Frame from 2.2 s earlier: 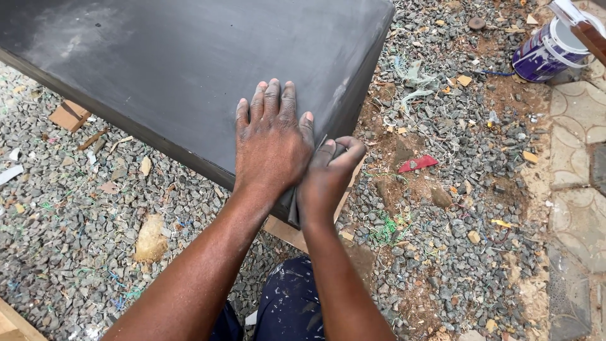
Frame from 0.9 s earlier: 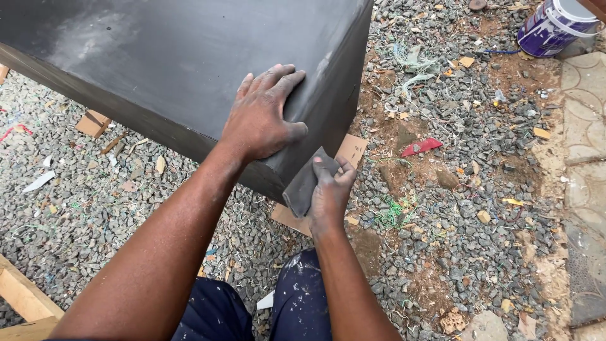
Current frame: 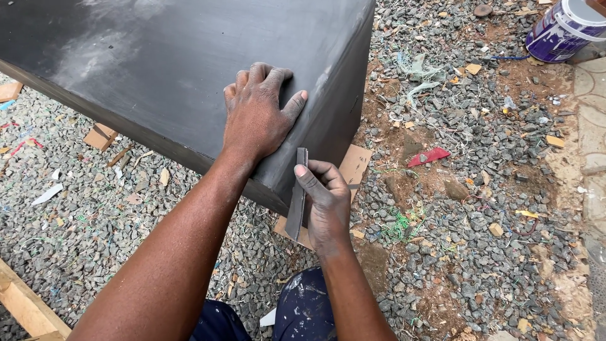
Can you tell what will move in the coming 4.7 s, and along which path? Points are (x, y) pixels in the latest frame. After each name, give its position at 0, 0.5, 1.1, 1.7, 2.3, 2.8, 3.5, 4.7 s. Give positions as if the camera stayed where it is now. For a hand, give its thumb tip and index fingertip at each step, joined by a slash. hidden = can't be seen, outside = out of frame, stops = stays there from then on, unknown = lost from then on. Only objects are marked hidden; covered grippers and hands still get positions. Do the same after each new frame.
folded gray sandpaper: (298, 193) (307, 179) (316, 145) (323, 134) (337, 121) (294, 187) (317, 146) (293, 215)
left hand: (306, 94)/(292, 79) (315, 97)/(292, 77) (322, 94)/(287, 70) (323, 92)/(285, 69) (320, 88)/(287, 67) (311, 86)/(285, 68) (317, 92)/(285, 66) (307, 93)/(287, 70)
right hand: (300, 167)/(305, 162) (315, 141)/(320, 141) (317, 111)/(336, 112) (316, 99)/(340, 97) (322, 101)/(329, 94) (291, 152)/(306, 143) (320, 115)/(326, 113) (287, 187)/(291, 188)

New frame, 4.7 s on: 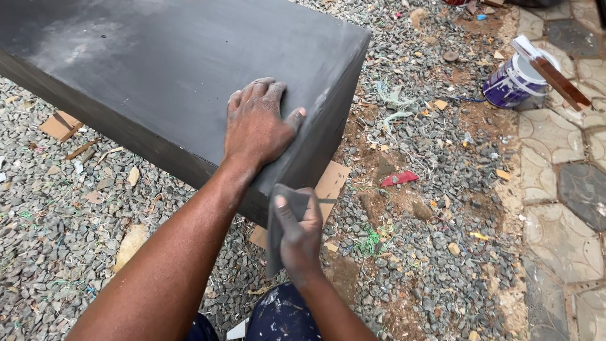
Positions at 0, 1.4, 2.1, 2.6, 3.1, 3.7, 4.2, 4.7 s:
folded gray sandpaper: (281, 225) (309, 173) (310, 167) (321, 137) (302, 173) (299, 175) (316, 137) (311, 149)
left hand: (303, 111)/(284, 86) (322, 82)/(315, 62) (323, 86)/(306, 64) (328, 81)/(305, 65) (331, 88)/(303, 62) (330, 87)/(298, 61) stops
right hand: (279, 198)/(280, 199) (319, 144)/(312, 149) (315, 138)/(314, 149) (331, 102)/(342, 113) (309, 141)/(310, 148) (313, 135)/(323, 147) (330, 108)/(328, 113) (327, 111)/(326, 117)

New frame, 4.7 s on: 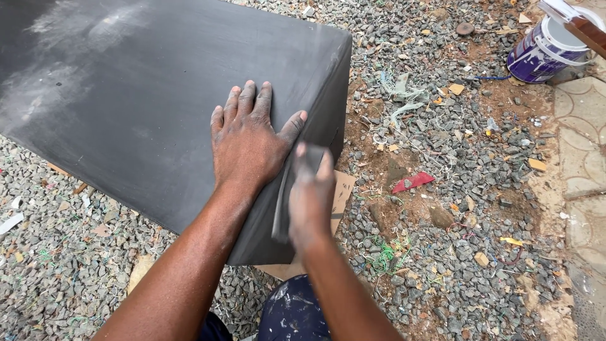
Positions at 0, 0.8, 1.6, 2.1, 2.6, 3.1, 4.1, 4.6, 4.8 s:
folded gray sandpaper: (292, 188) (292, 184) (310, 156) (319, 142) (280, 221) (301, 169) (311, 225) (309, 216) (299, 208)
left hand: (303, 115)/(267, 87) (312, 87)/(299, 61) (317, 84)/(300, 60) (321, 88)/(301, 61) (311, 80)/(301, 60) (305, 81)/(302, 62) (300, 156)/(292, 106) (251, 240)/(282, 172) (272, 176)/(275, 143)
right hand: (303, 145)/(308, 145) (303, 144)/(300, 152) (321, 113)/(315, 121) (327, 102)/(325, 110) (284, 184)/(283, 193) (313, 131)/(307, 137) (326, 192)/(322, 189) (314, 190)/(320, 184) (302, 192)/(305, 179)

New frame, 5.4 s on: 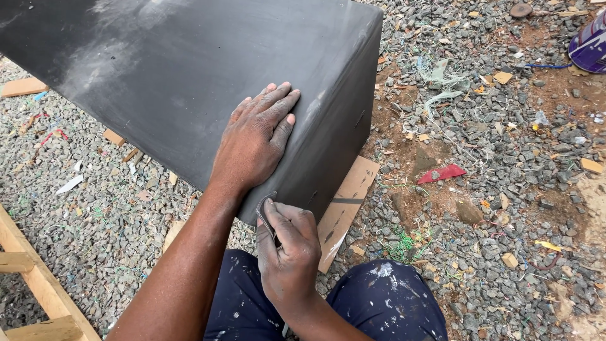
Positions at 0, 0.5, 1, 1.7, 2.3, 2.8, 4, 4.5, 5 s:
folded gray sandpaper: (268, 223) (282, 204) (275, 226) (321, 183) (310, 170) (324, 130) (328, 123) (300, 172) (316, 158)
left hand: (290, 118)/(298, 93) (289, 117)/(296, 95) (291, 122)/(294, 97) (344, 84)/(342, 43) (333, 55)/(343, 41) (342, 51)/(344, 37) (341, 57)/(345, 41) (343, 53)/(345, 40) (362, 62)/(351, 25)
right hand: (261, 221)/(266, 200) (283, 194)/(279, 182) (269, 205)/(268, 196) (335, 151)/(334, 152) (320, 134)/(316, 144) (340, 85)/(338, 99) (347, 80)/(345, 92) (310, 134)/(312, 149) (330, 106)/(339, 124)

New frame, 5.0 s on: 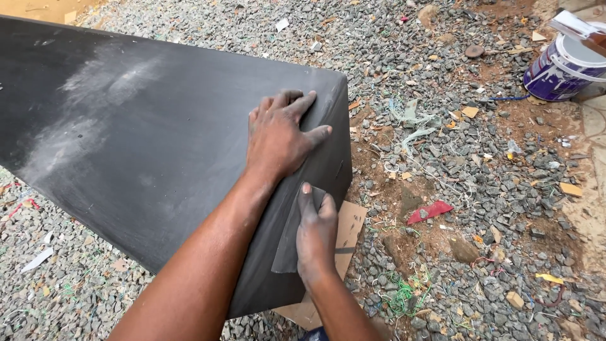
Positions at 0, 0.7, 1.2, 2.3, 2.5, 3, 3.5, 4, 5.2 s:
folded gray sandpaper: (294, 229) (290, 219) (323, 151) (327, 149) (293, 224) (318, 174) (322, 187) (336, 178) (330, 142)
left hand: (329, 130)/(313, 94) (324, 102)/(318, 82) (318, 102)/(318, 82) (326, 97)/(324, 79) (328, 101)/(325, 80) (331, 118)/(325, 80) (328, 126)/(330, 81) (336, 114)/(331, 73) (333, 78)/(341, 77)
right hand: (301, 177)/(315, 187) (304, 181)/(304, 195) (333, 113)/(337, 122) (333, 111)/(338, 118) (302, 181)/(305, 189) (324, 122)/(323, 143) (324, 149)/(328, 155) (341, 146)/(341, 152) (320, 110)/(340, 119)

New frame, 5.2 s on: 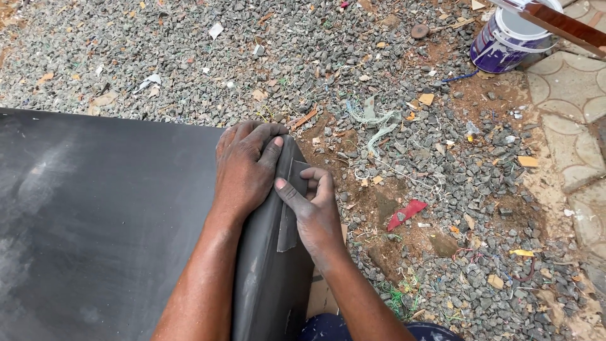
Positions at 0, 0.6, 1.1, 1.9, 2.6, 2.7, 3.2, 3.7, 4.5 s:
folded gray sandpaper: (292, 207) (301, 181) (294, 195) (296, 185) (295, 180) (288, 193) (290, 207) (287, 212) (298, 177)
left hand: (279, 140)/(288, 133) (281, 131)/(283, 141) (282, 131)/(279, 144) (283, 131)/(278, 147) (282, 131)/(281, 140) (282, 130)/(280, 139) (282, 129)/(279, 143) stops
right hand: (273, 180)/(297, 174) (310, 171)/(298, 168) (296, 181)/(301, 172) (299, 176)/(310, 161) (298, 173)/(299, 160) (291, 188)/(293, 173) (289, 180)/(302, 167) (297, 181)/(292, 171) (292, 174)/(292, 162)

